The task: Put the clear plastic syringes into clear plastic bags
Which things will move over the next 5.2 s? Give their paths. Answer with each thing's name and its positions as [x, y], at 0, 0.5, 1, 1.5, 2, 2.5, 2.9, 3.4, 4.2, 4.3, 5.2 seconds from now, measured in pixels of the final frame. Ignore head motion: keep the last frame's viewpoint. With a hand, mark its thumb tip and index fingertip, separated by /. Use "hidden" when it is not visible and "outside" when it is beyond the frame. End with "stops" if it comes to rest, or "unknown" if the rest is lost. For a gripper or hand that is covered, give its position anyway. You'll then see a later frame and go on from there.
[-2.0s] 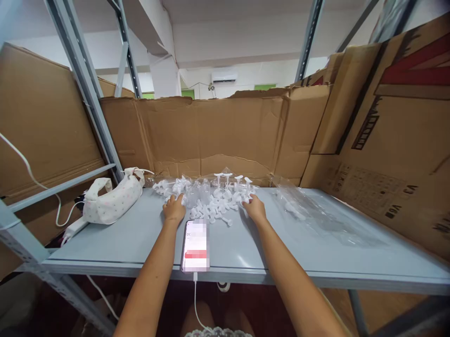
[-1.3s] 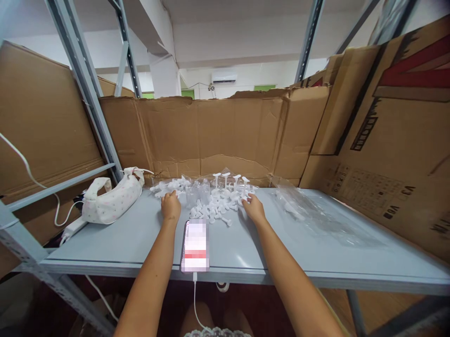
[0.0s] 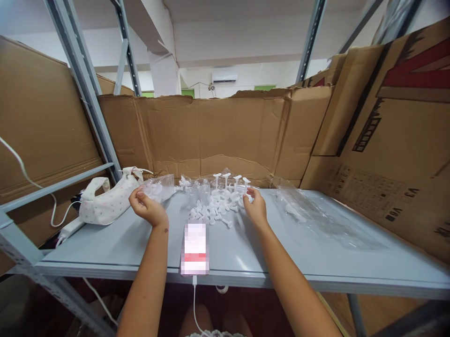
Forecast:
clear plastic bag: [157, 190] [143, 190] [164, 184] [213, 202] [219, 187] [224, 188] [225, 190] [222, 190] [226, 195] [219, 195] [214, 189]
clear syringe with white plunger: hidden [139, 194] [158, 193] [208, 203] [212, 192] [216, 194] [217, 198] [214, 194] [228, 199] [216, 200] [201, 198]
left hand: [139, 195]/[142, 189] [114, 206]/[120, 204] [135, 188]/[142, 184] [184, 190]/[184, 190] [184, 187]/[191, 186] [198, 191]/[200, 189] [196, 190]/[198, 191] [188, 190]/[190, 191] [215, 215]/[217, 196] [210, 218]/[213, 189] [186, 192]/[199, 184]
right hand: [246, 196]/[247, 189] [245, 196]/[245, 189] [232, 199]/[234, 186] [217, 216]/[218, 193] [240, 191]/[233, 186] [248, 188]/[244, 183] [250, 187]/[244, 184] [246, 189]/[250, 178] [233, 208]/[243, 188] [227, 216]/[227, 198] [222, 204]/[217, 200]

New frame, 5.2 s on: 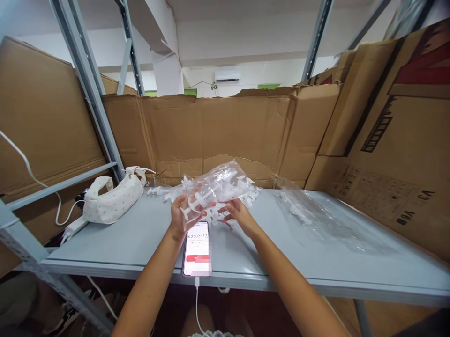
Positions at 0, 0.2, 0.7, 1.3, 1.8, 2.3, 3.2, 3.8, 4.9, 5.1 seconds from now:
clear plastic bag: [217, 189] [225, 195] [232, 194] [239, 192] [236, 189] [239, 188] [260, 184] [253, 181] [268, 181] [276, 182]
clear syringe with white plunger: [204, 198] [212, 204] [216, 200] [223, 200] [220, 201] [210, 192] [175, 183] [177, 193] [176, 198] [176, 198]
left hand: [188, 192]/[202, 185] [196, 192]/[214, 192] [204, 199]/[198, 191] [210, 206]/[210, 198] [214, 208]/[213, 197] [207, 199]/[202, 190] [174, 190]/[167, 184] [174, 197]/[172, 192] [177, 206]/[172, 197] [177, 207]/[172, 197]
right hand: [225, 205]/[220, 200] [233, 200]/[222, 201] [241, 194]/[243, 193] [245, 193]/[245, 192] [240, 195]/[239, 193] [246, 192]/[244, 188] [249, 191]/[252, 184] [244, 194]/[248, 185] [257, 191]/[264, 183] [264, 190]/[272, 182]

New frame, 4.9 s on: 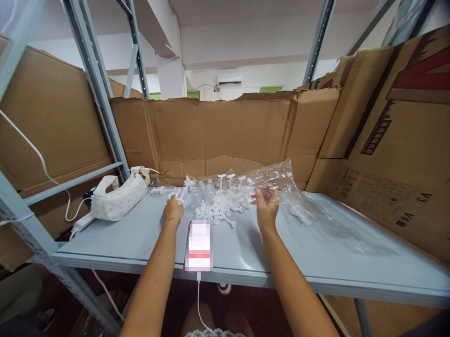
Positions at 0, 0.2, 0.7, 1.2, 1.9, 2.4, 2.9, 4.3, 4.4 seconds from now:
clear plastic bag: [269, 181] [276, 182] [250, 186] [228, 233] [228, 245] [227, 243] [227, 234] [230, 196] [228, 194]
clear syringe with white plunger: [180, 196] [180, 196] [180, 196] [178, 206] stops
left hand: [180, 205]/[175, 196] [180, 206]/[175, 196] [182, 202]/[175, 195] [198, 191]/[205, 194] [207, 200]/[209, 202] [205, 200]/[207, 202] [214, 204]/[211, 205] stops
right hand: [257, 190]/[265, 184] [265, 190]/[272, 182] [253, 190]/[252, 181] [229, 214]/[219, 206] [232, 201]/[231, 206] [235, 199]/[231, 202] [239, 194]/[237, 196] [242, 194]/[240, 195] [242, 194]/[240, 193]

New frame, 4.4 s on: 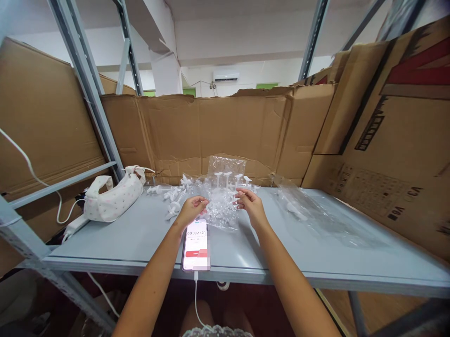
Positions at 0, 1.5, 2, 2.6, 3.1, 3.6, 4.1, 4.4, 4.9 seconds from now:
clear plastic bag: [225, 192] [221, 176] [218, 177] [215, 173] [208, 167] [220, 169] [260, 166] [305, 162] [315, 208]
clear syringe with white plunger: [173, 208] [173, 208] [173, 208] [173, 208] [173, 208] [173, 208] [175, 201] [172, 198] [169, 184]
left hand: [211, 202]/[208, 204] [206, 199]/[205, 199] [206, 198]/[206, 197] [206, 198]/[206, 197] [203, 195]/[201, 193] [204, 201]/[203, 195] [181, 210]/[176, 199] [176, 208]/[174, 197] [175, 195]/[168, 185]
right hand: [239, 192]/[237, 191] [226, 202]/[228, 198] [227, 200]/[228, 194] [227, 201]/[230, 203] [229, 198]/[227, 197] [240, 193]/[241, 196] [280, 188]/[283, 188] [321, 188]/[339, 183] [335, 208]/[340, 206]

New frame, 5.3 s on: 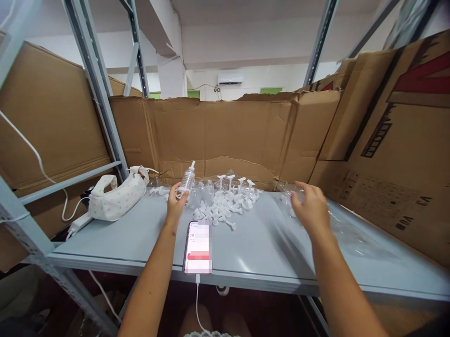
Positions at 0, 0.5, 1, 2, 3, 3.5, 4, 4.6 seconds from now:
clear syringe with white plunger: [186, 181] [205, 202] [219, 197] [218, 202] [221, 203] [224, 201] [220, 199] [220, 198]
left hand: [188, 192]/[183, 184] [202, 201]/[210, 198] [210, 207]/[211, 202] [211, 206]/[208, 214] [215, 210]/[211, 208] [216, 209]/[217, 216] [210, 204]/[210, 204] [209, 203]/[208, 204]
right hand: [292, 193]/[293, 183] [219, 201]/[206, 191] [220, 199]/[221, 195] [226, 197]/[228, 197] [229, 196]/[231, 197] [232, 198]/[229, 192] [229, 197]/[229, 197] [229, 197]/[229, 198]

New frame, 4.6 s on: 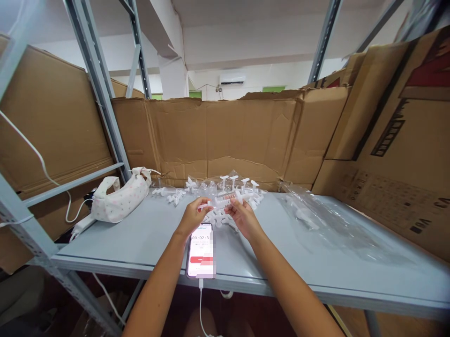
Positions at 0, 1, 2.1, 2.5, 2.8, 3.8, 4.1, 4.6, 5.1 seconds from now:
clear syringe with white plunger: [223, 200] [224, 199] [226, 198] [228, 198] [235, 196] [223, 226] [217, 220] [212, 214] [214, 207]
left hand: [211, 205]/[210, 206] [209, 204]/[208, 200] [206, 203]/[207, 204] [203, 200]/[205, 210] [207, 208]/[212, 208] [213, 207]/[215, 197] [214, 211]/[215, 206] [207, 198]/[205, 200] [204, 196]/[202, 199]
right hand: [232, 199]/[232, 200] [236, 195]/[237, 198] [235, 196]/[236, 200] [236, 196]/[239, 198] [245, 192]/[248, 195] unknown

